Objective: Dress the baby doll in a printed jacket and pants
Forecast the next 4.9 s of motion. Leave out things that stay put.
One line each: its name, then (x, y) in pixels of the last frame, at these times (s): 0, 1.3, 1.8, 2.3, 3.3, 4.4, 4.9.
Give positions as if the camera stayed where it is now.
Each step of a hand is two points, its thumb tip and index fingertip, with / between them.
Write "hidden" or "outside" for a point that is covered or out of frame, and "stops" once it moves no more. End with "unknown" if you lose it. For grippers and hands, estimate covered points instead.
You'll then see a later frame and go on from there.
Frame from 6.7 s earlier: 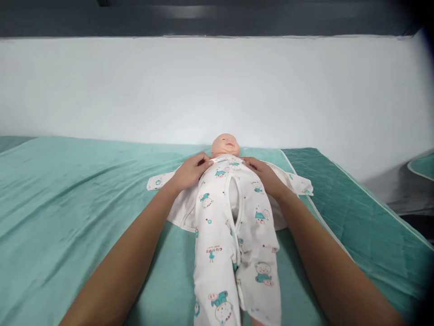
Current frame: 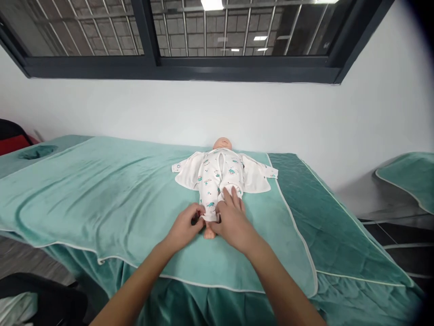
white printed baby jacket: (222, 165) (222, 165) (222, 165) (222, 165) (222, 165) (221, 172) (219, 174)
white printed baby pants: (220, 184) (223, 186) (221, 196) (220, 198) (220, 200) (216, 206) (216, 206)
left hand: (201, 218)/(205, 216) (229, 215)/(230, 213) (213, 226)/(220, 227) (197, 200)/(201, 200) (204, 188)/(205, 190) (181, 178)/(178, 180) (176, 175)/(177, 181)
right hand: (212, 222)/(215, 215) (241, 215)/(240, 219) (241, 239)/(247, 245) (236, 191)/(230, 189) (234, 200)/(232, 199) (254, 170)/(258, 175) (230, 150)/(233, 159)

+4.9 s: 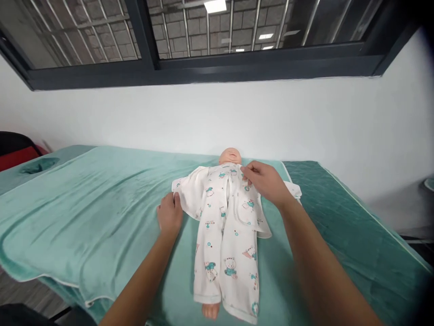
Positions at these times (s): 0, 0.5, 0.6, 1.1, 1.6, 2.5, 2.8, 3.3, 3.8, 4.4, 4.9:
left hand: (177, 195)/(180, 201) (215, 192)/(218, 189) (226, 210)/(234, 206) (227, 161)/(227, 163) (231, 156)/(230, 158) (231, 162)/(232, 161) (230, 164)/(231, 165) stops
right hand: (243, 168)/(247, 179) (240, 170)/(242, 177) (242, 170)/(243, 176) (243, 170)/(239, 168) (238, 169)/(234, 164) (234, 168)/(232, 163) (235, 167)/(233, 165) stops

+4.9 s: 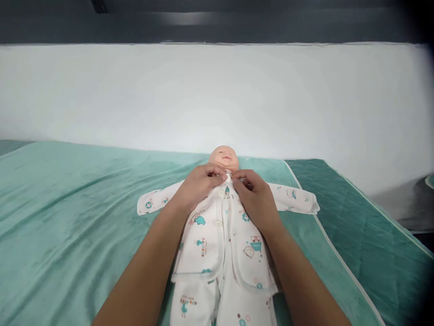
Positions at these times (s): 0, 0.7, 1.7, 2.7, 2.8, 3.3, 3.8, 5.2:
left hand: (229, 176)/(228, 180) (226, 180)/(234, 177) (225, 176)/(232, 172) (227, 195)/(227, 198) (231, 198)/(229, 200) (229, 192)/(228, 200) (223, 193)/(224, 198) (225, 206)/(222, 205)
right hand: (236, 180)/(232, 179) (236, 182)/(231, 178) (234, 183)/(223, 177) (237, 206)/(245, 214) (241, 203)/(246, 213) (238, 194)/(239, 206) (230, 197)/(230, 199) (229, 239)/(238, 241)

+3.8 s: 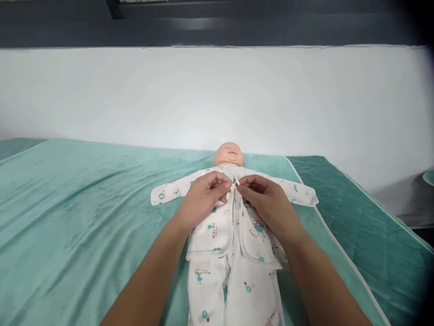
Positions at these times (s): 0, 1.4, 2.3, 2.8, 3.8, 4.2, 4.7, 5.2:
left hand: (232, 182)/(232, 187) (234, 192)/(231, 193) (236, 218)/(234, 218) (239, 214)/(234, 215) (234, 220)/(232, 213) (226, 223)/(232, 214) (228, 223)/(233, 216) (224, 223)/(231, 215)
right hand: (238, 186)/(237, 188) (237, 221)/(245, 223) (237, 202)/(245, 223) (238, 204)/(241, 229) (242, 203)/(241, 220) (241, 204)/(240, 222) (238, 206)/(238, 226) (237, 206)/(236, 225)

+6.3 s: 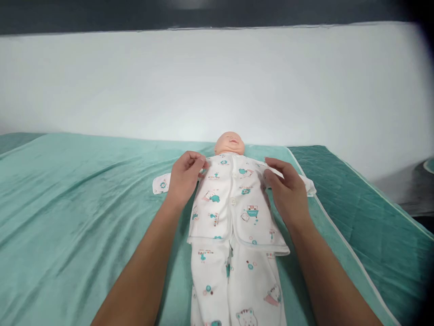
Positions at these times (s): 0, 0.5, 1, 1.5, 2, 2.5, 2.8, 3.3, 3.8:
white printed baby pants: (235, 283) (235, 283) (235, 283) (235, 283) (235, 283) (233, 302) (238, 324) (231, 273) (230, 256)
left hand: (204, 160)/(205, 162) (165, 194)/(169, 174) (146, 184)/(153, 167) (157, 208)/(154, 192) outside outside outside outside outside
right hand: (267, 171)/(266, 162) (285, 188)/(286, 175) (294, 202)/(302, 187) (279, 263)/(272, 230) outside outside outside outside outside

